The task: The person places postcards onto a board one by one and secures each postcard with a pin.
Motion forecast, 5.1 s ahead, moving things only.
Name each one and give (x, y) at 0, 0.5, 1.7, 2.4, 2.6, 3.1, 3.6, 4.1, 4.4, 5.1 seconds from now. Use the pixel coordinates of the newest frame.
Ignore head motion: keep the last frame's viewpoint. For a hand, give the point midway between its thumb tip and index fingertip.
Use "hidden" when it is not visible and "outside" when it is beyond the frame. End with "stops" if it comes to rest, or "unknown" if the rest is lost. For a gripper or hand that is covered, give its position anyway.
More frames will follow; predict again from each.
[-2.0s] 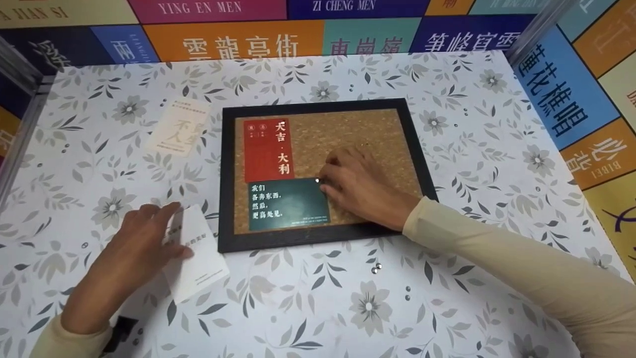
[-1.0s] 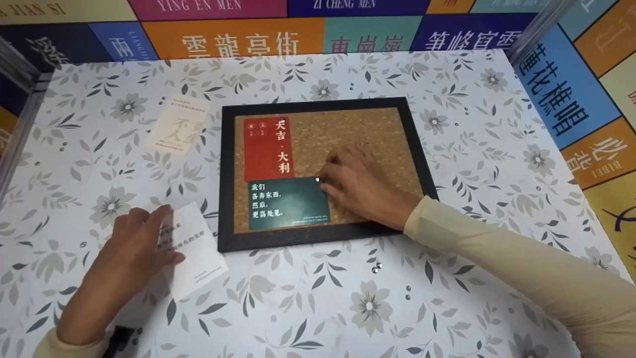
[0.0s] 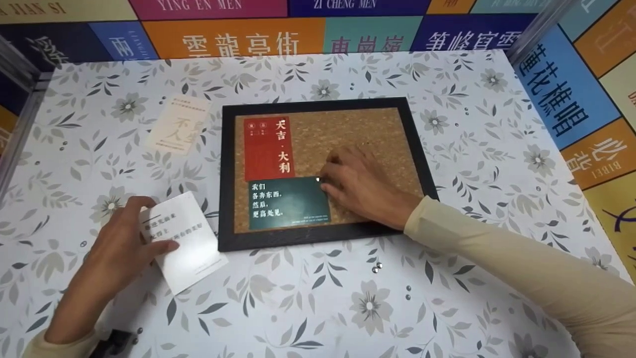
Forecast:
white postcard with black text: (182, 243) (180, 242) (160, 205) (200, 190) (215, 185) (241, 173) (251, 161) (263, 149) (274, 140) (290, 133)
left hand: (172, 219) (173, 215) (142, 191) (185, 173) (201, 167) (226, 153) (238, 141) (251, 129) (262, 121) (279, 115)

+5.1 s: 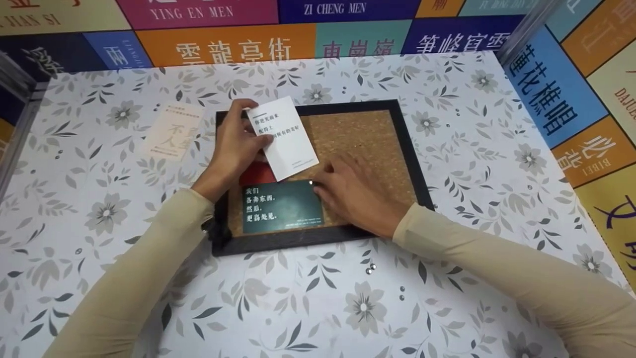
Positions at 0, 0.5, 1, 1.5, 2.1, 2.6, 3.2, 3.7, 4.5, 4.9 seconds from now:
white postcard with black text: (282, 137) (292, 139) (302, 143) (305, 145) stops
left hand: (271, 119) (282, 119) (292, 125) (302, 143) (303, 145) (299, 146) (300, 157) stops
right hand: (319, 180) (318, 179) (318, 180) (321, 181) (320, 181) (320, 181) (320, 181) (325, 190) (335, 227) (347, 241)

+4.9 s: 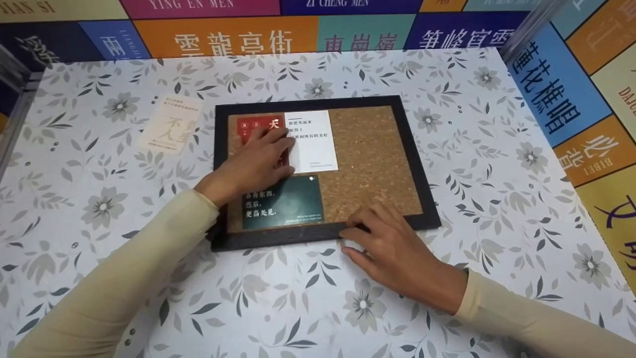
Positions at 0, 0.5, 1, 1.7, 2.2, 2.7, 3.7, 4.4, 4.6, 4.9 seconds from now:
silver thumbtack: (369, 268) (369, 268) (369, 268) (370, 265) (369, 265) (368, 249) (366, 218) (358, 195) (357, 188) (355, 180)
right hand: (347, 238) (366, 254) (373, 264) (373, 262) (370, 261) (367, 260) (371, 217) (366, 188) (364, 184) (363, 176)

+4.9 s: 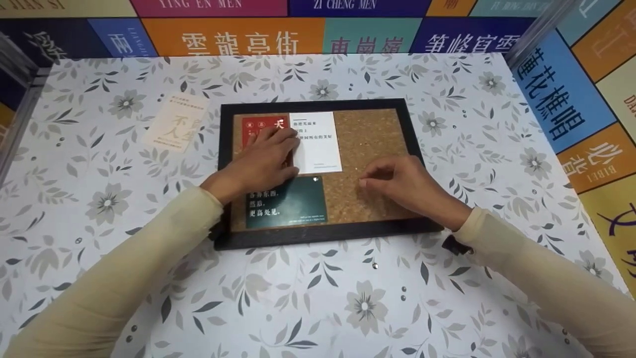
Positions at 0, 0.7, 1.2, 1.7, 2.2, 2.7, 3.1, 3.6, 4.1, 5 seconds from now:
silver thumbtack: (359, 182) (356, 163) (359, 135) (354, 122) (350, 117) (343, 114) (339, 113) (332, 110) stops
right hand: (367, 178) (364, 160) (365, 132) (361, 120) (357, 116) (349, 113) (345, 112) stops

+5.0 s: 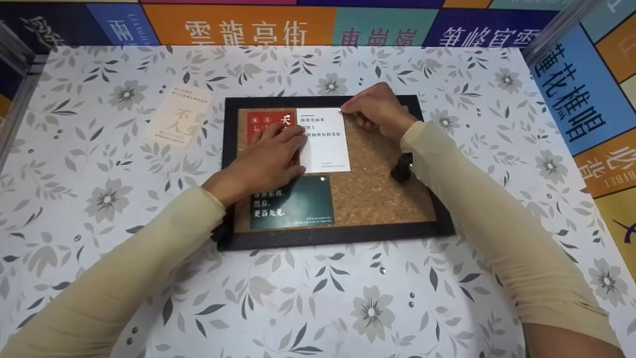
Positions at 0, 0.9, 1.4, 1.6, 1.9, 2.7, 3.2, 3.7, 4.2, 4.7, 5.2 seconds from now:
left hand: (314, 149) (314, 149) (314, 150) (314, 150) (314, 150) (314, 149) (314, 150) (313, 151) (279, 134) (241, 122) (213, 121)

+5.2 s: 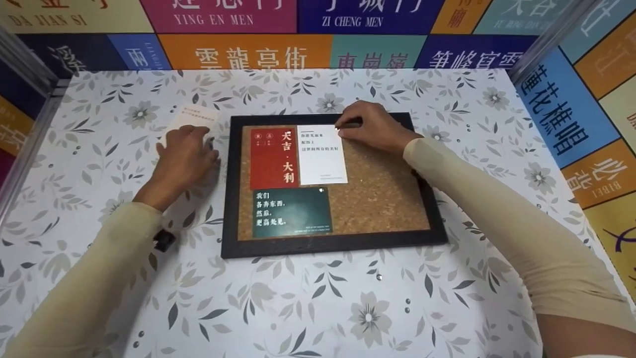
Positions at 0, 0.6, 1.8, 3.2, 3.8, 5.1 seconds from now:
cream postcard with gold calligraphy: (189, 131) (189, 131) (190, 134) (195, 137) (200, 142) (220, 130)
left hand: (219, 137) (201, 140) (183, 148) (183, 138) (187, 140) (210, 129)

